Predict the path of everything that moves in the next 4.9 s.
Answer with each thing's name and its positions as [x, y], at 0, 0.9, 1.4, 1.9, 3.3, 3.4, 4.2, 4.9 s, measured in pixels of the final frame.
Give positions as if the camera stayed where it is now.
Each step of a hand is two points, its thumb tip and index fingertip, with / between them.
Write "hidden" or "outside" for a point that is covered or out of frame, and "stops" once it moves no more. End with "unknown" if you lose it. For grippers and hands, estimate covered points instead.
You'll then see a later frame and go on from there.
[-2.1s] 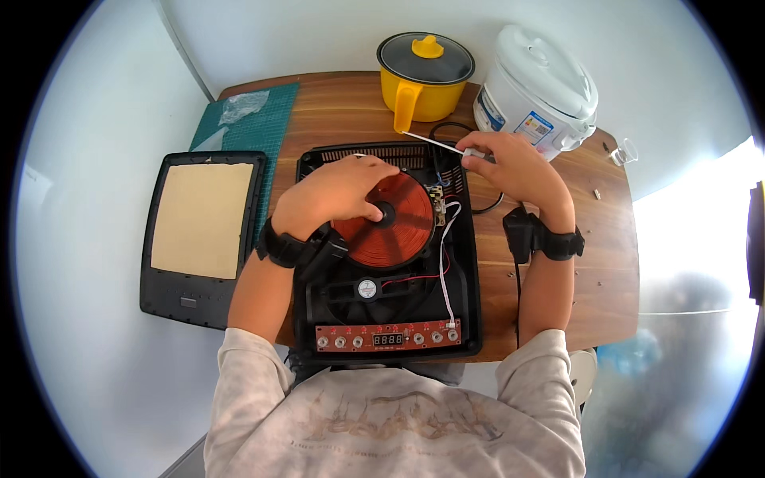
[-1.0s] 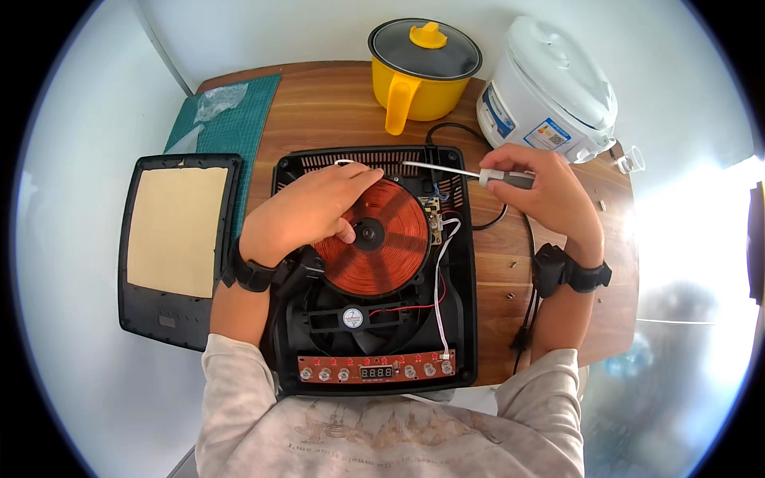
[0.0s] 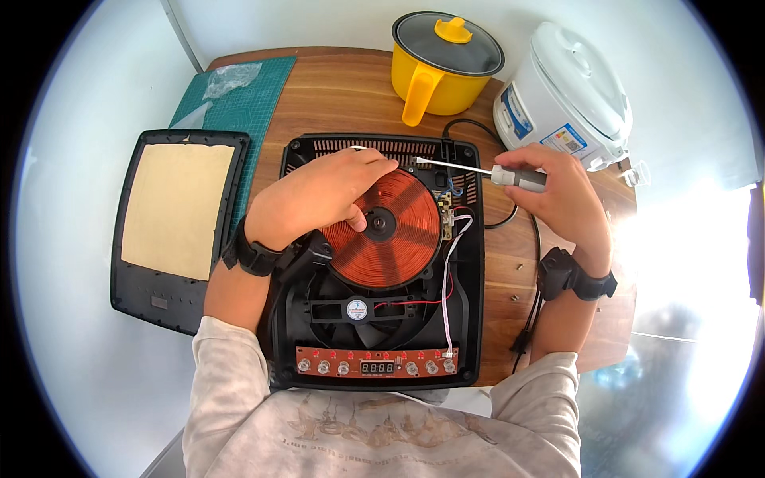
screwdriver with grey and white handle: [498, 174] [493, 177] [488, 181] [436, 190] [504, 166] [503, 164] [471, 141] [469, 132]
left hand: [352, 221]/[391, 165] [353, 219]/[391, 163] [351, 219]/[390, 163] [354, 217]/[391, 163] [366, 214]/[397, 161] [368, 212]/[397, 162] [361, 219]/[395, 162] [362, 219]/[396, 163]
right hand: [515, 186]/[504, 162] [513, 190]/[497, 166] [510, 193]/[491, 168] [471, 233]/[465, 218] [509, 173]/[496, 157] [511, 169]/[494, 155] [507, 141]/[478, 134] [497, 128]/[472, 124]

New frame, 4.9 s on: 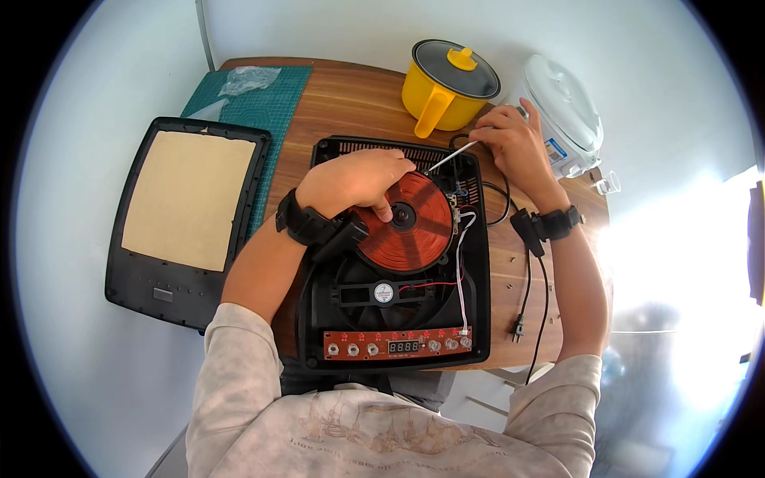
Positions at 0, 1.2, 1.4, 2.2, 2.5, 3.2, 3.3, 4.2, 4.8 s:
screwdriver with grey and white handle: [471, 145] [467, 186] [459, 204] [484, 166] [477, 156] [469, 151] [469, 151] [467, 171] [464, 236]
right hand: [495, 142]/[474, 138] [489, 214]/[488, 205] [473, 225]/[477, 217] [496, 177]/[491, 170] [492, 161]/[480, 153] [486, 154]/[472, 147] [486, 155]/[472, 147] [490, 183]/[492, 183] [456, 213]/[459, 222]

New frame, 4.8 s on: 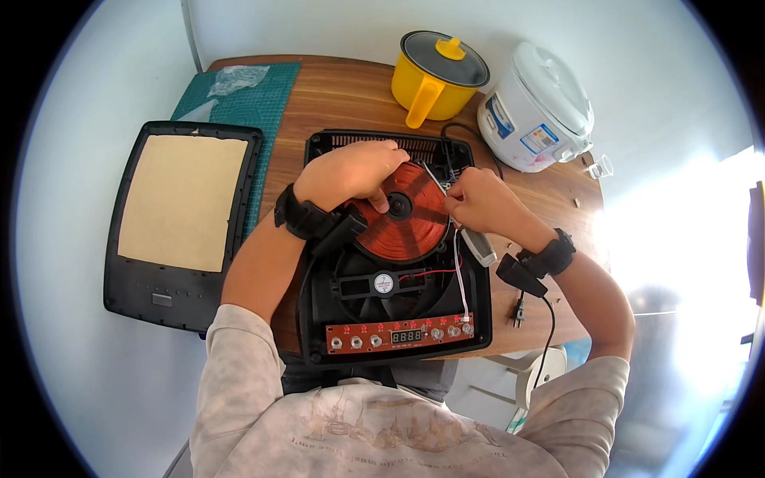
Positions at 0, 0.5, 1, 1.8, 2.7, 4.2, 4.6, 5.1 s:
screwdriver with grey and white handle: [460, 223] [490, 213] [511, 219] [497, 218] [449, 203] [454, 139] [449, 139] [458, 148]
left hand: [374, 203]/[396, 164] [371, 206]/[402, 158] [384, 205]/[401, 162] [374, 259]/[389, 215] [344, 210]/[352, 172] [345, 213]/[353, 188] stops
right hand: [451, 202]/[455, 210] [481, 195]/[479, 203] [508, 200]/[496, 203] [491, 198]/[478, 203] [441, 211]/[437, 202] [463, 139]/[462, 144] [460, 146]/[457, 140] [466, 147]/[465, 144]

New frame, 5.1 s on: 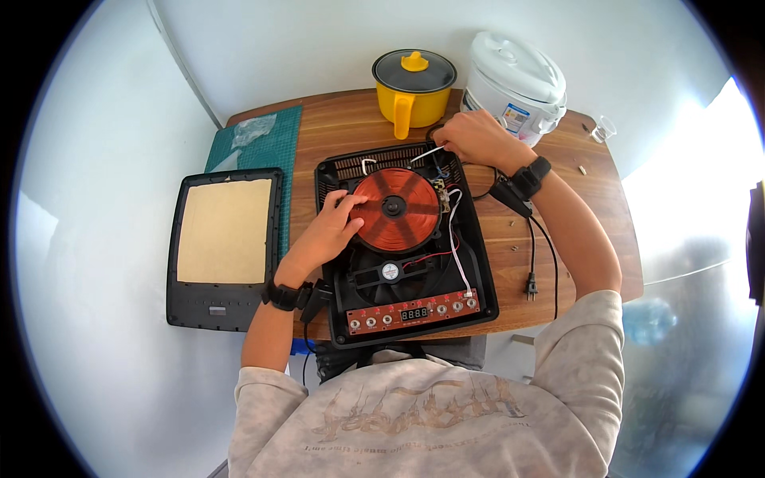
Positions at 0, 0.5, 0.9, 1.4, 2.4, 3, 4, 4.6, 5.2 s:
screwdriver with grey and white handle: [442, 147] [439, 149] [437, 147] [437, 147] [429, 169] [453, 180] [440, 136] [446, 132] [449, 133]
left hand: [359, 222]/[363, 200] [358, 223]/[362, 200] [359, 223]/[362, 201] [359, 223]/[362, 201] [359, 222]/[363, 201] [358, 200]/[361, 172] [400, 160]/[401, 156] [402, 159]/[407, 156] [407, 160]/[410, 157]
right hand: [449, 144]/[448, 142] [452, 145]/[449, 146] [452, 145]/[444, 145] [450, 146]/[443, 147] [435, 178]/[438, 175] [455, 192]/[430, 160] [475, 121]/[473, 101] [484, 117]/[478, 100] [488, 118]/[480, 102]

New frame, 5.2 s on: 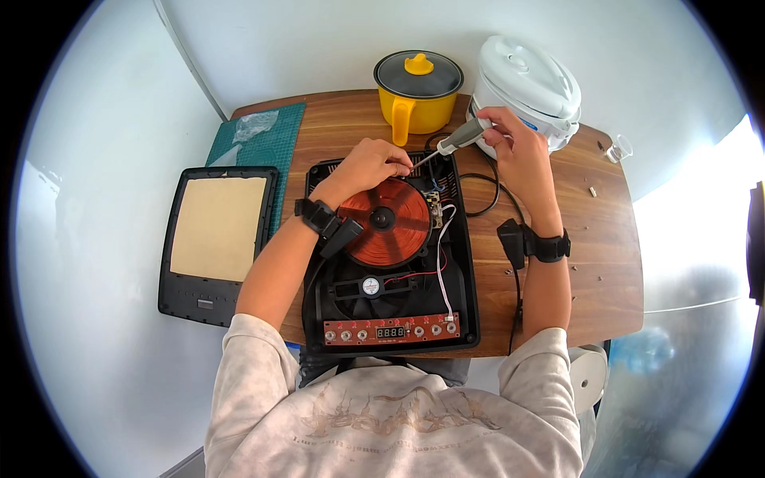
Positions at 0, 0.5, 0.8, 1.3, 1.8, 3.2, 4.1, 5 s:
screwdriver with grey and white handle: [447, 145] [447, 145] [440, 146] [433, 142] [415, 148] [393, 138] [409, 125] [410, 127]
left hand: [405, 169]/[408, 165] [406, 168]/[409, 165] [405, 170]/[407, 166] [392, 181]/[396, 165] [387, 203]/[389, 175] [390, 201]/[394, 174] [390, 203]/[395, 176] [390, 204]/[400, 190]
right hand: [491, 130]/[483, 113] [490, 129]/[483, 113] [474, 134]/[465, 112] [458, 126]/[447, 111] [427, 139]/[429, 131] [385, 123]/[382, 105] [409, 100]/[406, 89] [386, 98]/[430, 97]

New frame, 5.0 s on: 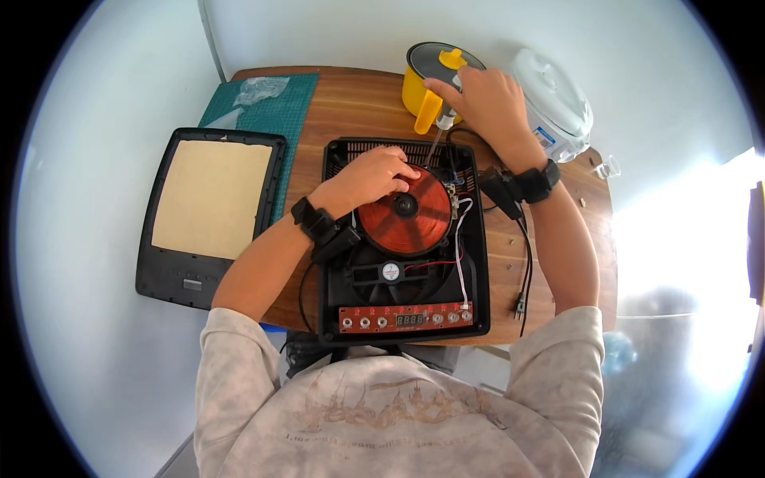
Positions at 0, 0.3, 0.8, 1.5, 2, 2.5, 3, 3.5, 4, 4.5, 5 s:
screwdriver with grey and white handle: [446, 118] [444, 128] [452, 133] [440, 150] [440, 140] [442, 136] [463, 137] [550, 234] [504, 262] [497, 256] [499, 256]
left hand: [405, 190]/[415, 177] [405, 190]/[414, 175] [405, 188]/[415, 175] [404, 189]/[416, 175] [405, 188]/[415, 175] [403, 188]/[414, 175] [404, 187]/[414, 175] [360, 232]/[378, 191] [355, 241]/[360, 207] [360, 286]/[363, 259] [359, 279]/[363, 254]
right hand: [431, 85]/[469, 94] [445, 98]/[470, 102] [461, 118]/[461, 108] [424, 136]/[459, 130] [434, 127]/[440, 113] [428, 113]/[458, 106] [471, 123]/[486, 125] [552, 253]/[561, 253] [501, 282]/[518, 278] [491, 277]/[506, 273] [475, 302]/[486, 296]

